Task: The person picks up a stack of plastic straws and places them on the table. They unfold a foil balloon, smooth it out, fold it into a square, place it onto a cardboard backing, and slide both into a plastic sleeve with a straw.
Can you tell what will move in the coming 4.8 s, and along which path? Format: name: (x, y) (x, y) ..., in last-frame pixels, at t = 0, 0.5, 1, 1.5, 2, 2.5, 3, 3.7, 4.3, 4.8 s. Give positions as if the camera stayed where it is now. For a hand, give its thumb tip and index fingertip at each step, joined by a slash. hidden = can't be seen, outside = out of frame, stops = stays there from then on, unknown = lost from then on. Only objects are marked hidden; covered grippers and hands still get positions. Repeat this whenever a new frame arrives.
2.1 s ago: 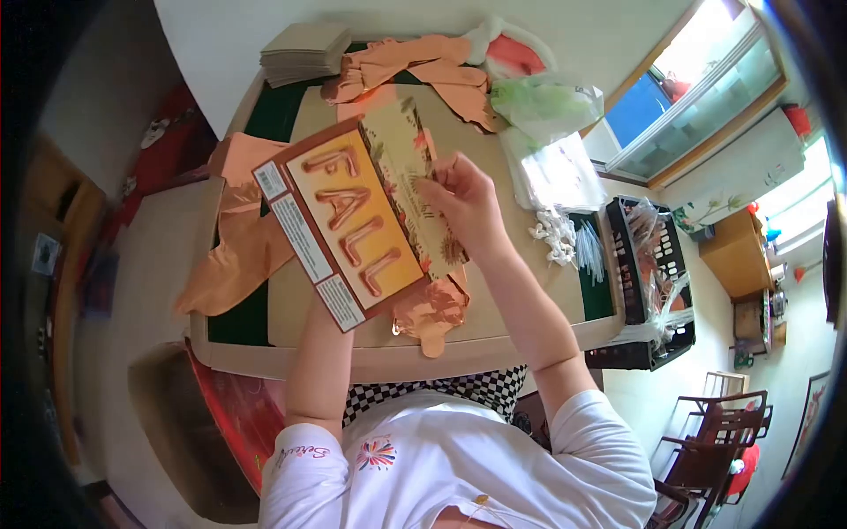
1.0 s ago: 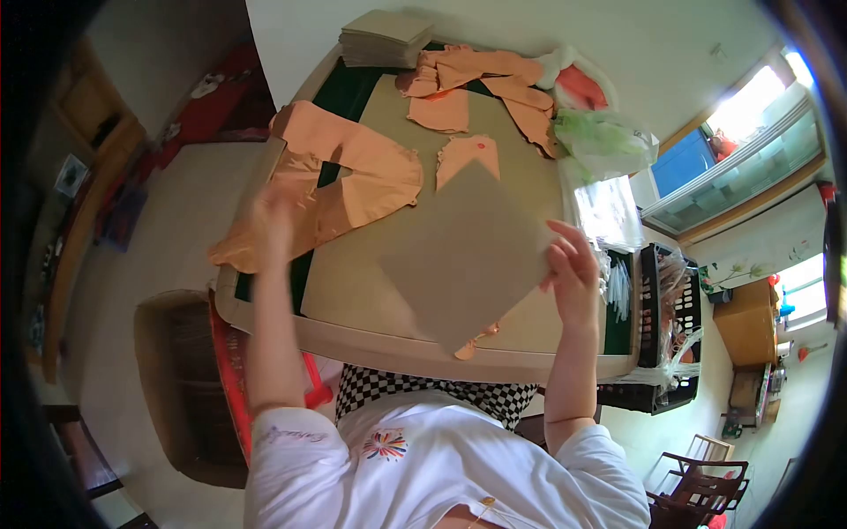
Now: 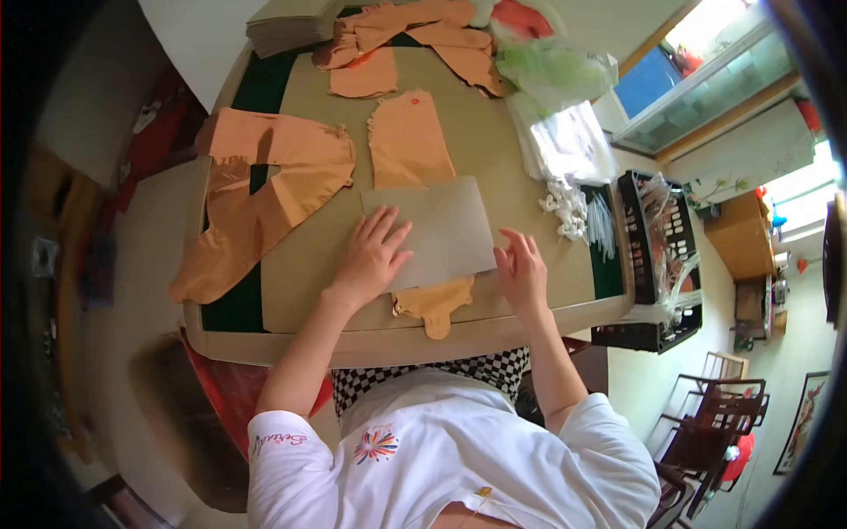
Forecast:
cardboard backing card with FALL print: (429, 233) (428, 237) (424, 236) (423, 233) (426, 231) (425, 227) (425, 229) (425, 231) (377, 204) (469, 186)
rose-gold foil letter balloon: (409, 145) (409, 145) (409, 145) (409, 145) (406, 142) (405, 140) (408, 141) (418, 136) (430, 247) (430, 244)
left hand: (406, 254)/(405, 226) (412, 205)/(406, 179) (420, 241)/(413, 211) (421, 248)/(410, 208) (421, 247)/(410, 209) (419, 245)/(407, 208) (419, 246)/(407, 209) (418, 247)/(406, 210) (414, 249)/(410, 211) (380, 227)/(374, 198)
right hand: (502, 252)/(504, 228) (435, 236)/(428, 209) (431, 234)/(426, 206) (430, 227)/(427, 201) (436, 154)/(452, 145) (435, 132)/(443, 137) (435, 135)/(442, 138) (458, 139)/(459, 143) (431, 197)/(423, 178) (436, 218)/(430, 199)

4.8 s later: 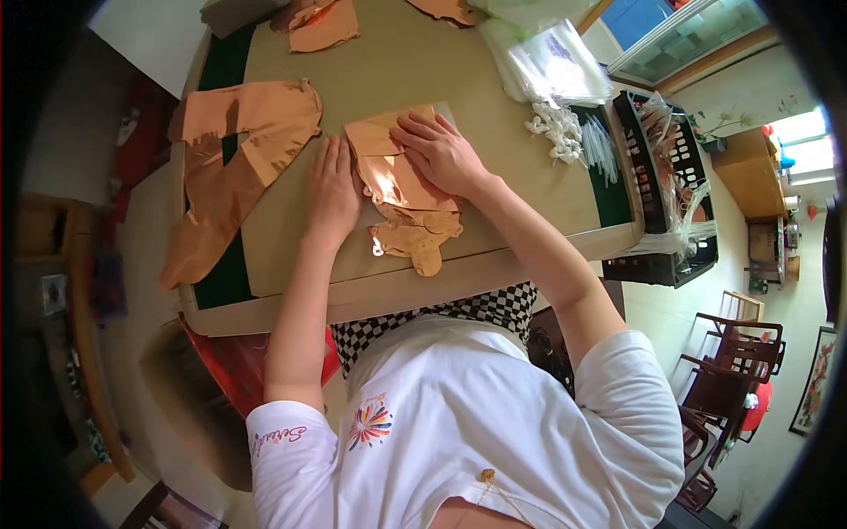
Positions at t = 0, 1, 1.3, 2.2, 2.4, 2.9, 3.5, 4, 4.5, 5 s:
cardboard backing card with FALL print: (443, 116) (443, 116) (443, 116) (443, 116) (443, 116) (456, 156) (513, 175) (489, 243) (433, 226) (429, 228)
rose-gold foil letter balloon: (406, 179) (408, 181) (412, 180) (409, 181) (409, 181) (416, 176) (415, 152) (403, 141) stops
left hand: (354, 171)/(344, 142) (391, 157)/(369, 124) (391, 158)/(369, 126) (390, 148)/(364, 117) (388, 153)/(357, 121) (392, 150)/(356, 121) (387, 131)/(361, 102) (425, 222)/(432, 189) (415, 215)/(421, 182) (352, 100)/(348, 88)
right hand: (409, 151)/(400, 132) (422, 160)/(421, 128) (449, 226)/(440, 202) (415, 145)/(410, 118) (416, 145)/(409, 120) (443, 110)/(450, 97) (553, 134)/(548, 123) (533, 184)/(530, 170) (439, 201)/(434, 169) (441, 200)/(435, 171)

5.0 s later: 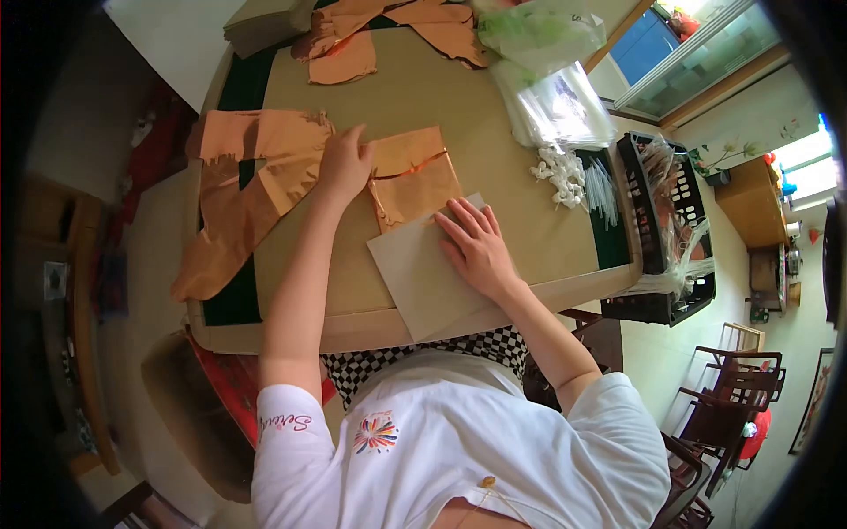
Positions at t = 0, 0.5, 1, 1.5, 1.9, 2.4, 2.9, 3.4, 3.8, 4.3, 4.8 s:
cardboard backing card with FALL print: (434, 268) (435, 268) (430, 263) (429, 259) (436, 260) (450, 251) (423, 251) (425, 283) (481, 227) stops
rose-gold foil letter balloon: (412, 179) (412, 176) (407, 167) (406, 158) (404, 160) (405, 161) (407, 154) (429, 233) (432, 236) stops
left hand: (367, 139)/(363, 126) (370, 130)/(376, 152) (387, 189)/(384, 189) (384, 182)/(385, 181) (379, 182)/(381, 181) (383, 181)/(384, 180) (381, 181)/(384, 181) (383, 231)/(393, 221) (383, 236)/(391, 225) (364, 225)/(373, 204) (362, 220)/(367, 202)
right hand: (447, 242)/(442, 214) (448, 243)/(443, 215) (446, 238)/(444, 208) (439, 244)/(434, 216) (450, 250)/(448, 218) (463, 240)/(463, 208) (429, 241)/(428, 210) (429, 245)/(423, 217) (485, 204)/(477, 184) (450, 234)/(437, 206) (450, 232)/(438, 206)

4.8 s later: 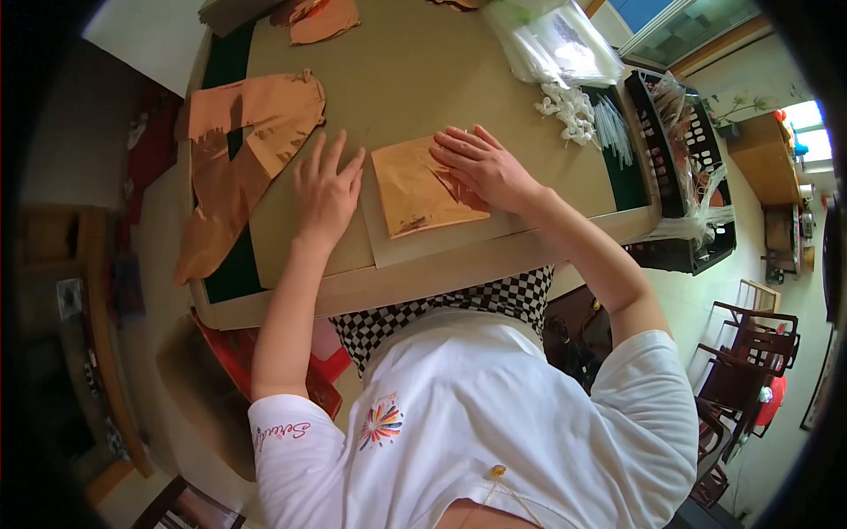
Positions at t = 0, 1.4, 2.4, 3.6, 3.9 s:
left hand: (356, 171)/(360, 151) (400, 197)/(385, 163) (424, 183)/(408, 140) (410, 188)/(393, 146) (413, 187)/(392, 144)
right hand: (453, 175)/(437, 148) (404, 178)/(395, 151) (429, 171)/(424, 136) (487, 248)/(483, 213) (503, 147)/(502, 138)

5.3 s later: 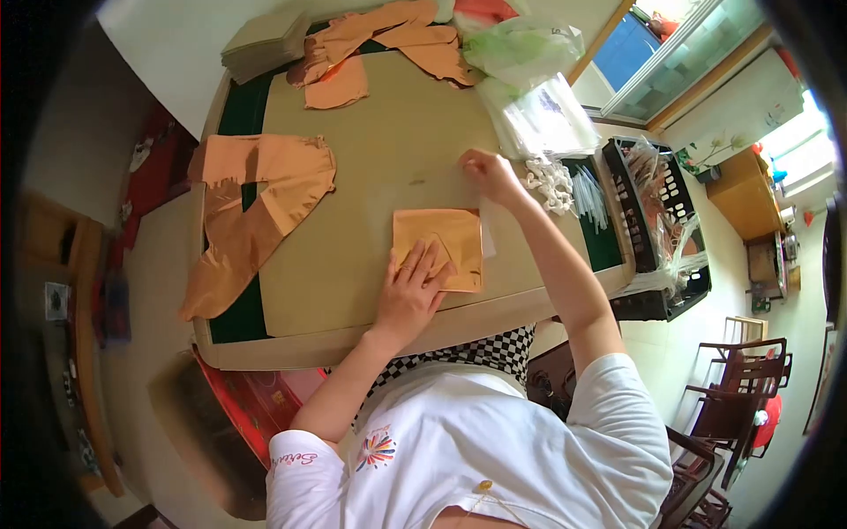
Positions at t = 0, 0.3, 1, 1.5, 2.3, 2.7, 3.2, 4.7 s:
cardboard backing card with FALL print: (423, 201) (407, 206) (415, 197) (421, 191) stops
rose-gold foil letter balloon: (438, 250) (430, 258) (424, 251) (425, 241) (424, 238) (421, 239) (431, 238) hidden
left hand: (443, 294)/(449, 262) (380, 262)/(372, 231) unknown
right hand: (470, 168)/(463, 163) (469, 248)/(471, 223) (434, 234)/(425, 213) (429, 225)/(425, 201) (440, 227)/(443, 193) (440, 228)/(444, 193) (472, 238)/(468, 218) (452, 159)/(447, 153)

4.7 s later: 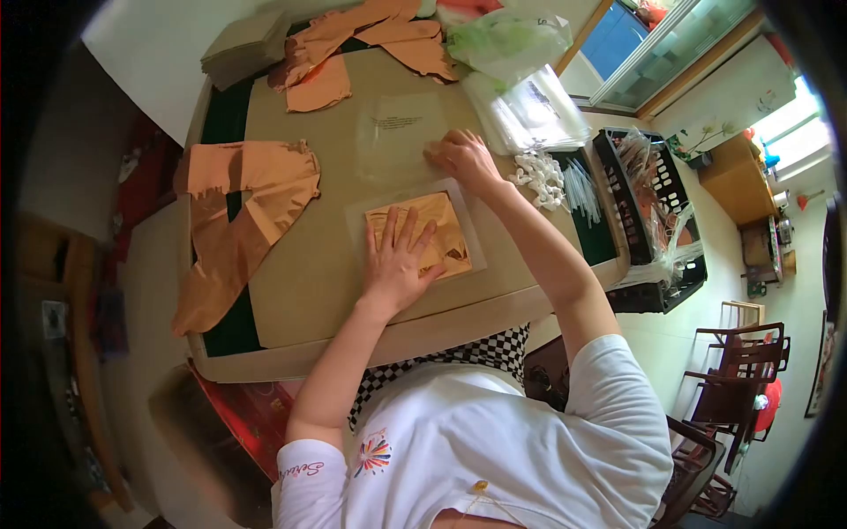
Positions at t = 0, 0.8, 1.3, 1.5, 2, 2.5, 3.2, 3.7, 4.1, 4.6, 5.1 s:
cardboard backing card with FALL print: (410, 193) (410, 193) (411, 225) (431, 250) (497, 257) (487, 247) (433, 261) (434, 257) (434, 261) (427, 246) (422, 249)
rose-gold foil letter balloon: hidden hidden (420, 236) (438, 249) (509, 257) (498, 247) (441, 261) (443, 255) (444, 256) (435, 241) (429, 242)
clear plastic sleeve with printed text: (400, 136) (413, 127) (413, 127) (413, 127) (398, 169) (397, 170) (399, 173) (391, 179) (386, 179) (397, 184) (394, 188)
right hand: (438, 158)/(433, 152) (523, 236)/(513, 236) (454, 226)/(465, 207) (471, 240)/(479, 225) (548, 252)/(550, 237) (534, 245)/(539, 231) (472, 251)/(483, 220) (474, 244)/(481, 213) (477, 244)/(481, 211) (463, 232)/(473, 193) (473, 267)/(442, 247)

